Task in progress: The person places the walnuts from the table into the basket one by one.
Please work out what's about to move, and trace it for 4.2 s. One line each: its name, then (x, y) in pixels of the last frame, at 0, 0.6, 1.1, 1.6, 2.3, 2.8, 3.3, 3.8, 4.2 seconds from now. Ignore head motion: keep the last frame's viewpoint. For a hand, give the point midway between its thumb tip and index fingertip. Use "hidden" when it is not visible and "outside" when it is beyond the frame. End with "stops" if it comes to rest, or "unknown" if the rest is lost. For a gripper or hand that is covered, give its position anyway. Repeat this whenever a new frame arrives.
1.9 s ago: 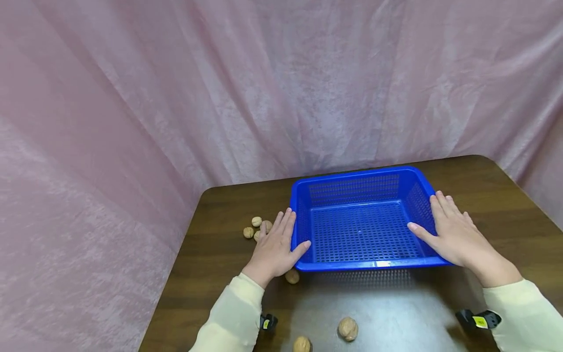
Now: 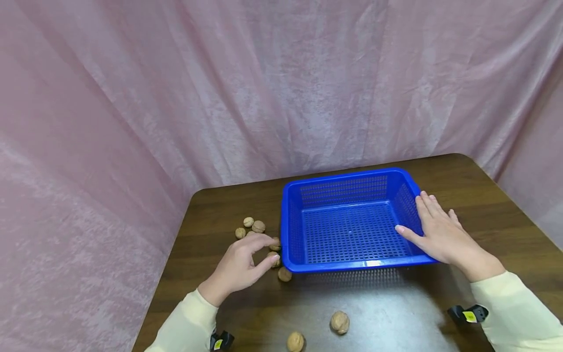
walnut: (340, 323) (340, 323) (340, 323) (340, 323) (341, 322) (340, 319) (352, 317) (349, 272) (346, 213)
left hand: (276, 250) (314, 304) (330, 315) (338, 317) (341, 323) (340, 319) (352, 316) (352, 270) (348, 215)

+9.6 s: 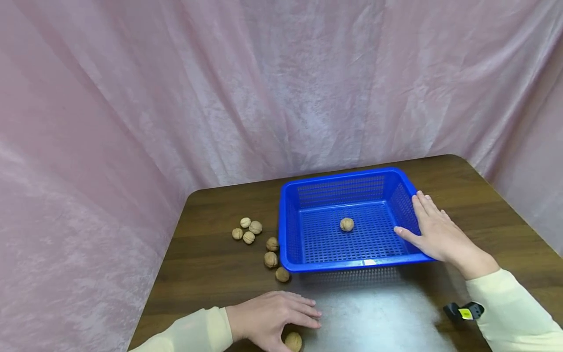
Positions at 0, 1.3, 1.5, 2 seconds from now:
walnut: (293, 341) (302, 330) (309, 329) (323, 292)
left hand: (309, 338) (306, 332) (313, 330) (328, 293)

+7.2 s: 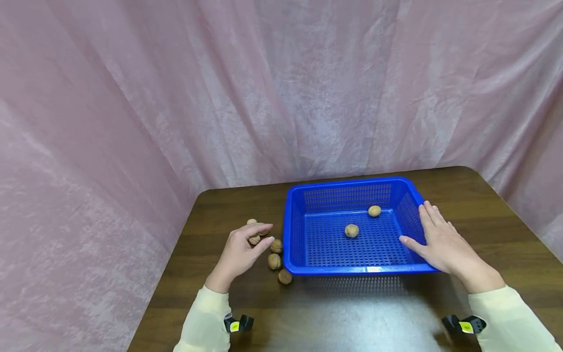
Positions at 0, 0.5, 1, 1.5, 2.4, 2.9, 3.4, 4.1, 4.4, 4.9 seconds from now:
walnut: (274, 261) (274, 261) (274, 261) (274, 260) (272, 259) (272, 259) (271, 259) (269, 257) (266, 250) (267, 226)
left hand: (271, 232) (266, 251) (269, 257) (273, 259) (271, 259) (271, 257) (271, 258) (268, 256) (266, 249) (267, 226)

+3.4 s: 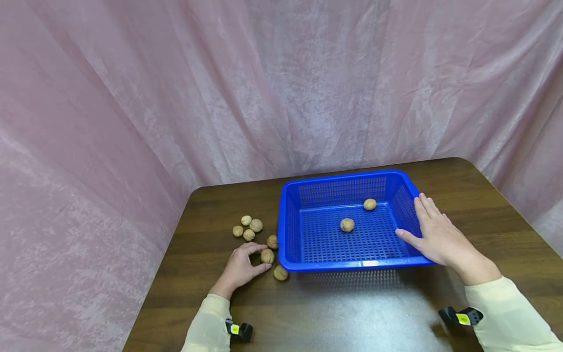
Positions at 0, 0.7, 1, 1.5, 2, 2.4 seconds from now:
walnut: (267, 256) (264, 254) (261, 247) (262, 223) (289, 203) (321, 194)
left hand: (267, 255) (264, 253) (261, 246) (262, 222) (289, 204) (320, 195)

